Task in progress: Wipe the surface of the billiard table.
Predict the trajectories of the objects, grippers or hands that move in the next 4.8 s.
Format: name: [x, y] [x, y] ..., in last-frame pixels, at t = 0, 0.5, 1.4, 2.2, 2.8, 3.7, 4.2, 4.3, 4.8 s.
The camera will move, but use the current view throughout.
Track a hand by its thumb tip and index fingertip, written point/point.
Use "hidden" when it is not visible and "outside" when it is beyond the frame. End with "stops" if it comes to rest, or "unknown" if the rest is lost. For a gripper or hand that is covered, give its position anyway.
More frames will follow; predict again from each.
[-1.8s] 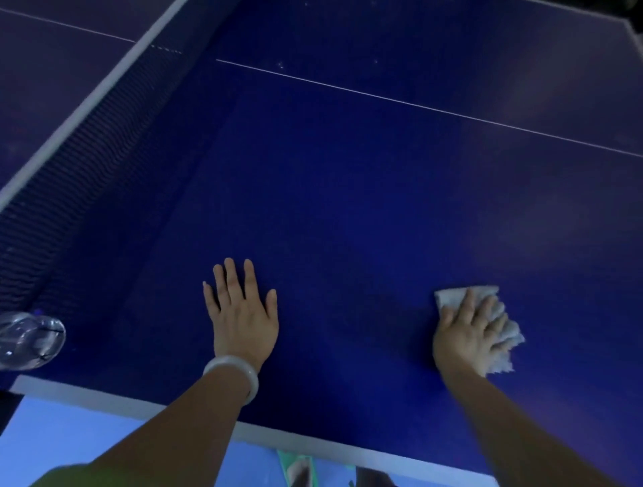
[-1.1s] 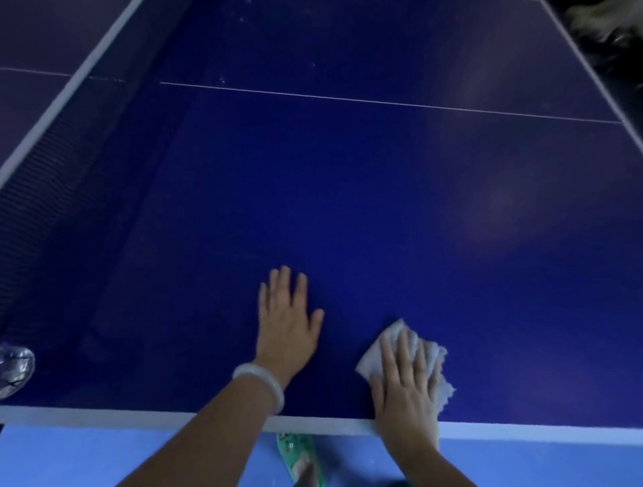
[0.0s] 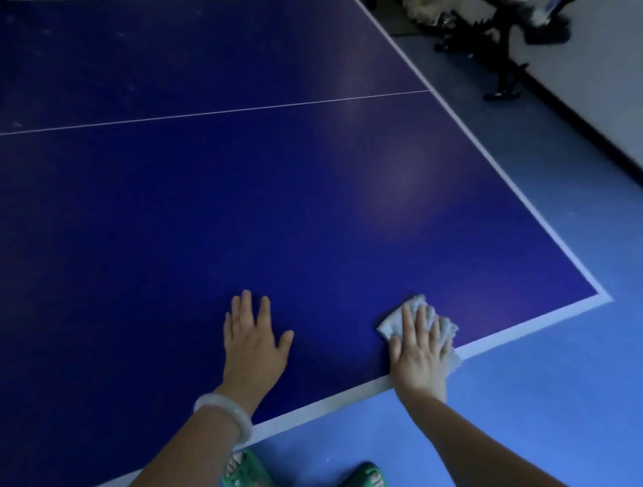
light gray cleaning cloth: [420, 332] [487, 317] [501, 307] [562, 289] [588, 280] outside [631, 166] [623, 151] [567, 101]
left hand: [290, 327]/[264, 292] [391, 330]/[338, 288] [398, 333]/[344, 285] [495, 268]/[474, 232] [509, 266]/[473, 232] [621, 241]/[592, 238] [587, 168]/[560, 166] [580, 159]/[554, 157] [541, 110]/[518, 112]
right hand: [397, 336]/[408, 312] [467, 311]/[478, 297] [481, 312]/[479, 285] [543, 288]/[548, 273] [572, 276]/[569, 266] outside [626, 161]/[623, 162] [616, 150]/[620, 149] [568, 101]/[569, 98]

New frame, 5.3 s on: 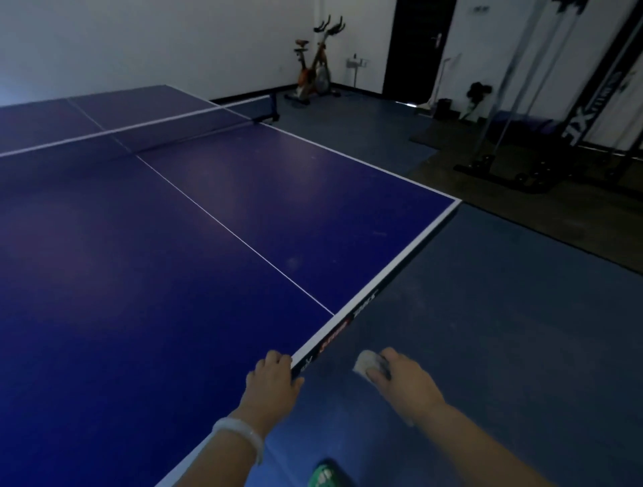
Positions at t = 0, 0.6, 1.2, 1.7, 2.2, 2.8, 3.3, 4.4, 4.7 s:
light gray cleaning cloth: [374, 369] [339, 285] [338, 284] [290, 250] [318, 262] [361, 253] [384, 241] [359, 225] [318, 244]
left hand: [302, 374]/[291, 359] [291, 313]/[274, 303] [285, 301]/[258, 303] [284, 307]/[257, 313] [285, 303]/[257, 308] [287, 302]/[258, 307] [290, 297]/[265, 299] [314, 276]/[287, 286] [314, 276]/[287, 287]
right hand: [367, 367]/[379, 366] [334, 284]/[331, 277] [335, 301]/[321, 290] [283, 259]/[270, 251] [312, 273]/[300, 264] [347, 257]/[344, 246] [375, 246]/[369, 237] [346, 228]/[346, 215] [311, 253]/[298, 242]

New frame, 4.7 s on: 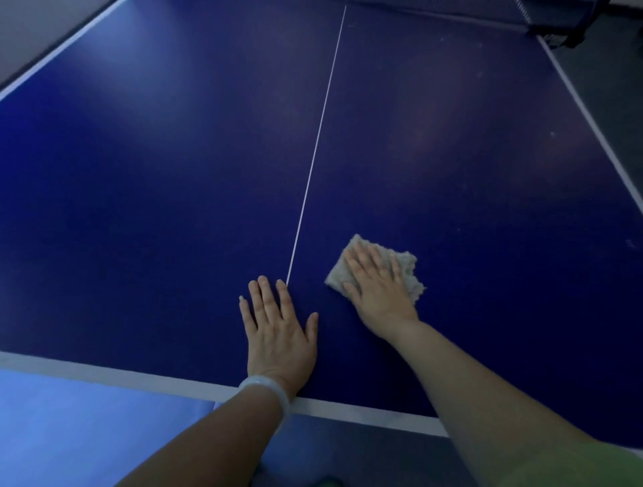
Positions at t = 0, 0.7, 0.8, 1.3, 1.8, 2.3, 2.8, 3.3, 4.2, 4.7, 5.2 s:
light gray cleaning cloth: [376, 274] [477, 376] [489, 384] [487, 378] outside outside outside [591, 330] outside outside outside
left hand: [312, 312]/[276, 287] [312, 313]/[275, 286] [312, 313]/[275, 287] [397, 326]/[368, 283] [458, 336]/[406, 301] [454, 336]/[404, 305] [453, 336]/[404, 304] [456, 337]/[405, 303] [545, 337]/[506, 296] stops
right hand: [351, 277]/[355, 246] [447, 369]/[462, 340] [458, 375]/[477, 348] [456, 373]/[468, 343] [608, 380]/[621, 358] [612, 336]/[632, 320] [617, 295]/[635, 272] [572, 334]/[561, 304] [625, 401]/[627, 365] outside outside

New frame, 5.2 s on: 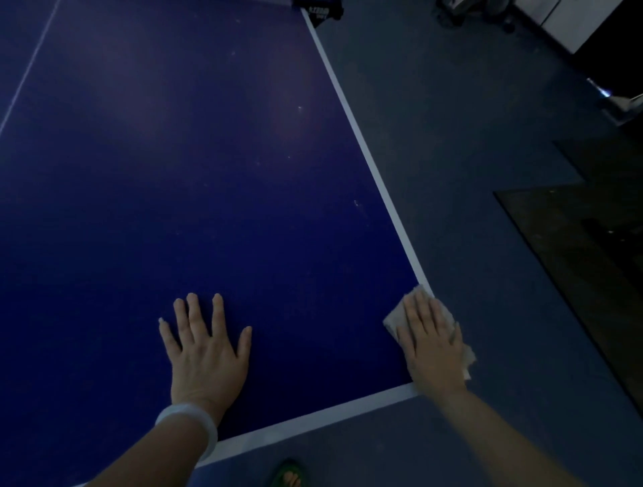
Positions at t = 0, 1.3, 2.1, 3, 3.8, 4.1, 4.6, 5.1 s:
light gray cleaning cloth: [430, 329] [353, 257] [357, 239] [359, 182] [352, 235] [360, 249] [302, 249] [249, 232]
left hand: [246, 327]/[213, 296] [244, 332]/[213, 309] [276, 263]/[257, 238] [274, 258]/[256, 232] [275, 255]/[257, 224] [271, 254]/[258, 221] [139, 289]/[116, 259] [137, 292]/[117, 264]
right hand: [407, 330]/[413, 301] [329, 257]/[340, 232] [335, 239]/[346, 220] [340, 177]/[346, 160] [329, 237]/[340, 214] [336, 248]/[350, 227] [280, 252]/[294, 227] [228, 236]/[237, 211]

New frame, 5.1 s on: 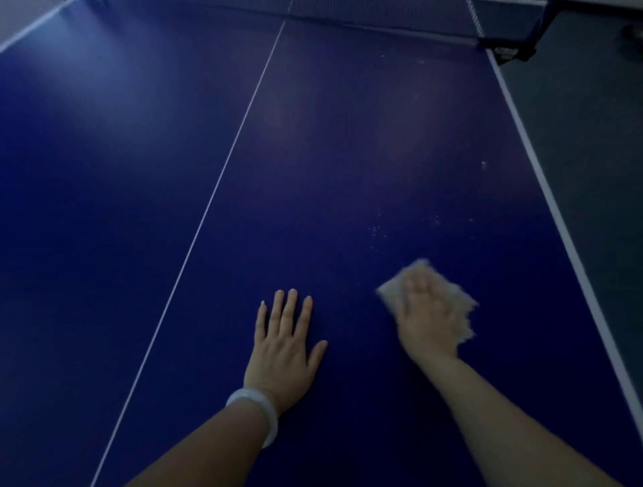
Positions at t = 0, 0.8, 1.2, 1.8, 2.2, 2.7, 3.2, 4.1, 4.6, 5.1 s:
light gray cleaning cloth: [428, 300] [371, 292] [265, 306] [222, 245] [252, 245] [318, 316] [412, 322] [496, 423] [482, 369] [533, 312]
left hand: [323, 340]/[305, 302] [214, 320]/[178, 291] [201, 321]/[160, 292] [203, 320]/[166, 298] [202, 323]/[165, 299] [198, 321]/[161, 293] [224, 328]/[194, 297] [382, 380]/[340, 342] [380, 379]/[338, 343] [418, 346]/[372, 328]
right hand: [405, 300]/[416, 273] [345, 295]/[359, 265] [240, 328]/[239, 293] [198, 260]/[194, 234] [230, 251]/[235, 223] [295, 334]/[297, 297] [385, 316]/[404, 289] [475, 451]/[455, 403] [469, 399]/[448, 359] [516, 330]/[500, 295]

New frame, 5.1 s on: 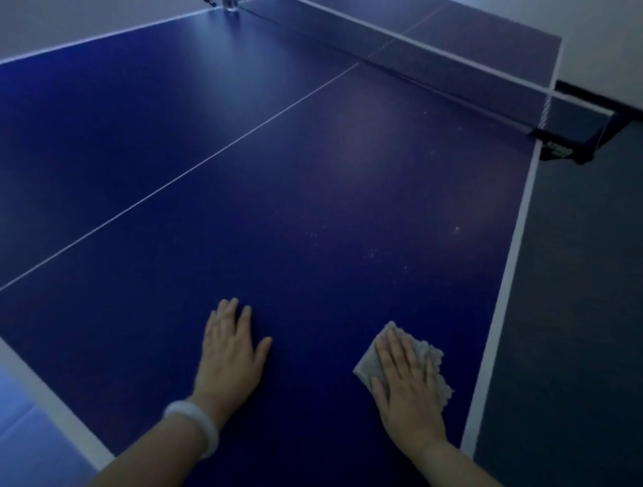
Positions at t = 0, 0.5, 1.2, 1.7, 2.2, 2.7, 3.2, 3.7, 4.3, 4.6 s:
light gray cleaning cloth: [404, 367] [447, 333] [399, 290] [369, 276] [387, 290] [434, 256] [497, 240] [484, 214] [471, 202] [413, 237]
left hand: [268, 332]/[244, 300] [352, 340]/[306, 319] [347, 339]/[303, 323] [345, 339]/[304, 325] [348, 338]/[305, 323] [365, 318]/[325, 315] [401, 294]/[362, 295] stops
right hand: [377, 374]/[384, 338] [425, 341]/[424, 308] [388, 307]/[374, 281] [359, 293]/[342, 267] [379, 314]/[361, 285] [421, 266]/[412, 240] [489, 253]/[474, 232] [474, 221]/[461, 205] [456, 203]/[452, 189] [408, 254]/[387, 234]

